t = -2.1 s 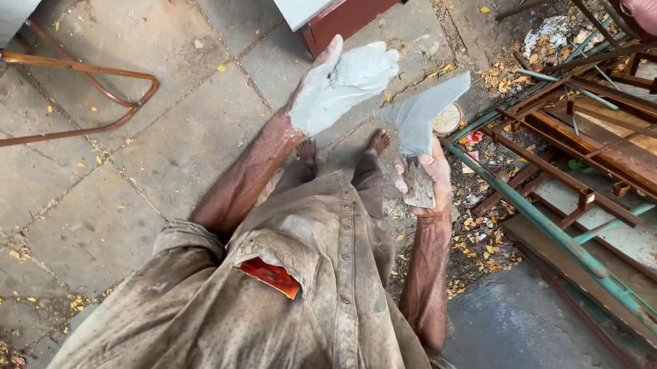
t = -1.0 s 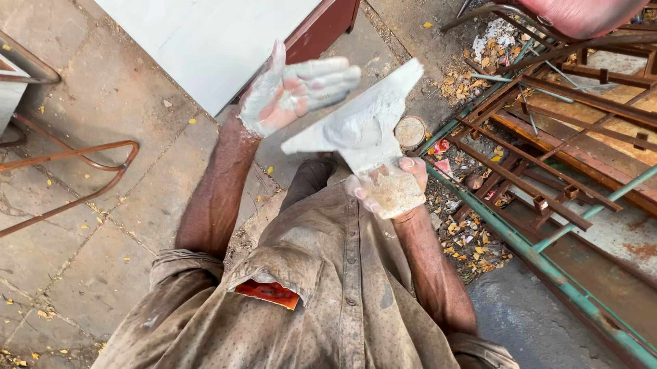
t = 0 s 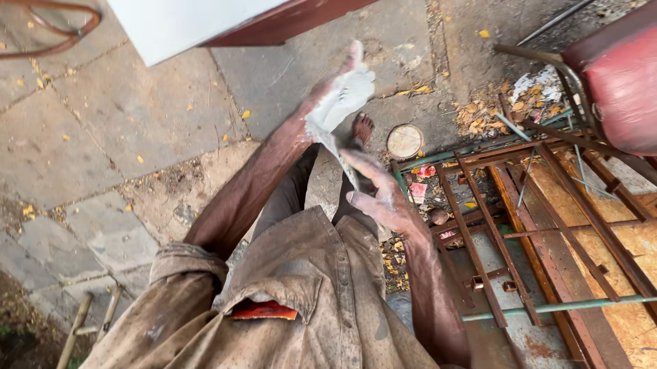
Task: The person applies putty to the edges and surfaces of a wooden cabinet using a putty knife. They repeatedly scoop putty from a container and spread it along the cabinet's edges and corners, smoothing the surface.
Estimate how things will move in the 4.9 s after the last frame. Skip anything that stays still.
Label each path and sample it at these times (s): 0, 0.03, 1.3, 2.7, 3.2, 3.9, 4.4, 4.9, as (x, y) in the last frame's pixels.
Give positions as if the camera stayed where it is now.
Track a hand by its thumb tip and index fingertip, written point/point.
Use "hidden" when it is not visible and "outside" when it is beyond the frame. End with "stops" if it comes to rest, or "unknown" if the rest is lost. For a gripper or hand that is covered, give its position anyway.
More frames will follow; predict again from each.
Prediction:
wide T-shaped putty knife: (335, 154) (334, 158) (408, 3) (438, 64) outside outside outside outside
lump of pale grey putty: (344, 97) (342, 93) (248, 151) (289, 132) (297, 168) (302, 164) stops
left hand: (349, 50)/(370, 71) (340, 46)/(367, 67) (212, 120)/(259, 117) (279, 96)/(303, 105) (286, 143)/(310, 146) (291, 141)/(311, 141) stops
right hand: (354, 199)/(346, 160) (355, 199)/(346, 159) (394, 15)/outside (415, 107)/(446, 65) (435, 13)/outside (395, 26)/outside (391, 27)/(421, 4) (408, 16)/outside

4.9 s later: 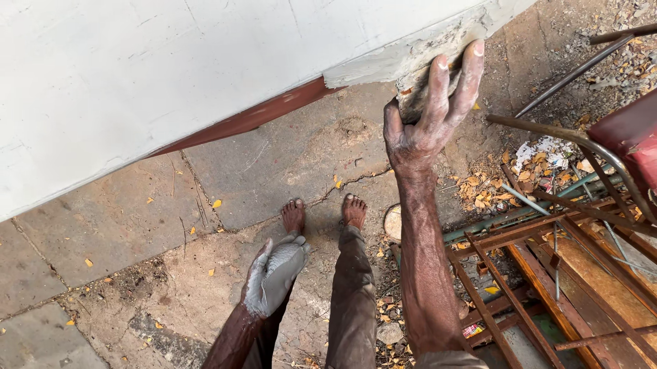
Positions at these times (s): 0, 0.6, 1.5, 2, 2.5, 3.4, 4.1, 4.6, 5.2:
wide T-shaped putty knife: (433, 53) (425, 67) (422, 66) (442, 173) (342, 242) (554, 69) (501, 304) (641, 198) outside
lump of pale grey putty: (281, 270) (287, 269) (285, 264) (290, 207) (292, 202) (205, 277) (429, 306) outside outside
left hand: (268, 241)/(292, 238) (274, 239)/(296, 236) (272, 236)/(294, 232) (259, 181)/(296, 162) (218, 178)/(292, 138) (172, 242)/(216, 229) (285, 183)/(554, 222) outside outside
right hand: (400, 103)/(439, 71) (396, 116)/(435, 79) (395, 119)/(430, 84) (421, 221)/(431, 171) (342, 300)/(347, 244) (512, 110)/(563, 74) (530, 353)/(484, 280) outside/(610, 188) outside

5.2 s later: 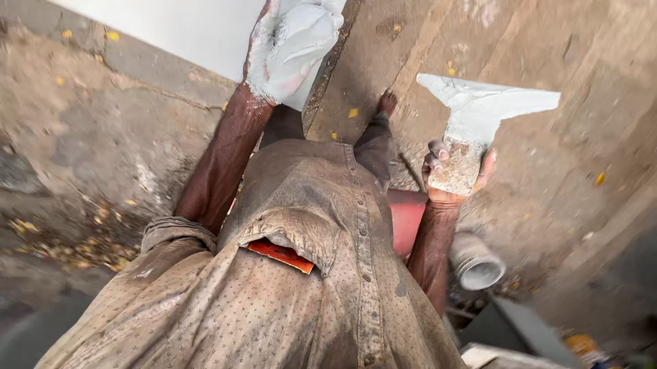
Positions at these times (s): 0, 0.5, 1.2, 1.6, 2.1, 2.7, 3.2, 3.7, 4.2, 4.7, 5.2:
wide T-shaped putty knife: (472, 123) (457, 24) (364, 63) (315, 78) (302, 71) (326, 50) (323, 55) (306, 61) (317, 72) (309, 51) (316, 60)
lump of pale grey putty: (302, 41) (277, 164) (377, 208) (391, 199) (385, 196) (381, 189) (382, 187) (379, 186) stops
left hand: outside/(322, 3) (236, 178)/(250, 139) (354, 229)/(348, 201) (371, 217)/(369, 190) (364, 207)/(363, 183) (361, 199)/(362, 176) (362, 196)/(364, 175) (360, 195)/(360, 174) (362, 194)/(364, 172) (359, 193)/(360, 171) (358, 190)/(360, 168)
right hand: (494, 154)/(460, 137) (487, 24)/(457, 33) (386, 88)/(371, 56) (328, 102)/(324, 81) (308, 96)/(310, 81) (326, 71)/(334, 51) (326, 73)/(330, 58) (309, 87)/(318, 73) (322, 96)/(328, 79) (317, 77)/(323, 59) (325, 84)/(327, 67)

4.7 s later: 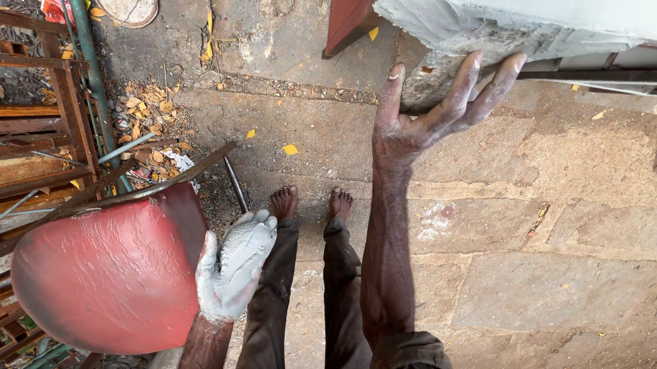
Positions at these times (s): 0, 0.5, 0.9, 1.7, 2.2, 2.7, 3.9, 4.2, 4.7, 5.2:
wide T-shaped putty knife: (470, 39) (463, 56) (415, 62) (498, 91) (319, 270) outside outside outside outside outside
lump of pale grey putty: (244, 258) (248, 255) (245, 256) (262, 263) (194, 272) outside outside outside outside outside
left hand: (206, 232)/(248, 214) (211, 229)/(253, 210) (206, 229)/(249, 210) (223, 241)/(262, 223) (112, 253)/(183, 207) (350, 355)/(500, 322) outside outside outside outside
right hand: (403, 75)/(470, 72) (398, 93)/(464, 83) (382, 100)/(430, 68) (484, 149)/(493, 107) (356, 341)/(302, 273) outside outside outside outside outside

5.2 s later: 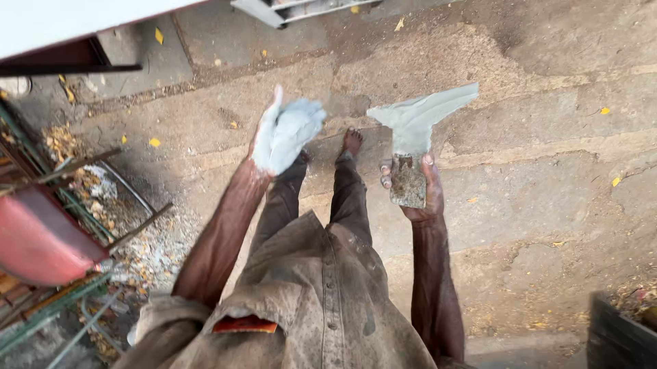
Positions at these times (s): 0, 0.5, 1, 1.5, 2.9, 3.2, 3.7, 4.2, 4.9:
wide T-shaped putty knife: (413, 133) outside outside outside outside outside outside (409, 7) (354, 129)
lump of pale grey putty: (293, 128) (290, 182) (296, 175) (301, 174) (303, 165) (302, 166) (305, 164) (306, 150) (321, 98)
left hand: (271, 93)/(307, 102) (279, 156)/(303, 157) (284, 153)/(307, 152) (290, 151)/(312, 151) (291, 142)/(313, 142) (291, 142)/(313, 142) (294, 140)/(316, 140) (292, 119)/(315, 119) (280, 72)/(325, 51)
right hand: (424, 154)/(399, 143) (419, 18)/outside outside (373, 7)/outside (404, 15)/outside (402, 7)/outside (408, 15)/outside (392, 39)/(421, 1) (354, 168)/(357, 130)

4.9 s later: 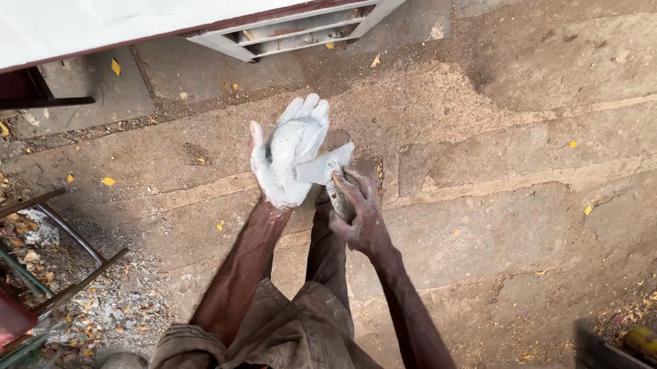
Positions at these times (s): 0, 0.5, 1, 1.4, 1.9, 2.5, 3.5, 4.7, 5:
wide T-shaped putty knife: (333, 174) (358, 56) (477, 41) (345, 234) (452, 226) (625, 113) outside outside outside
lump of pale grey putty: (294, 146) (235, 208) (231, 204) (280, 184) (404, 181) (403, 133) (522, 173) (532, 146) (532, 141)
left hand: (245, 119)/(298, 95) (208, 175)/(248, 168) (203, 175)/(241, 168) (247, 133)/(328, 157) (433, 133)/(453, 135) (399, 79)/(419, 94) (476, 178)/(491, 146) (498, 159)/(501, 134) (498, 154)/(501, 128)
right hand: (334, 217)/(335, 176) (333, 103)/(367, 61) (446, 62)/(484, 36) (383, 246)/(351, 218) (454, 272)/(455, 214) outside/(600, 122) outside (424, 6)/outside outside

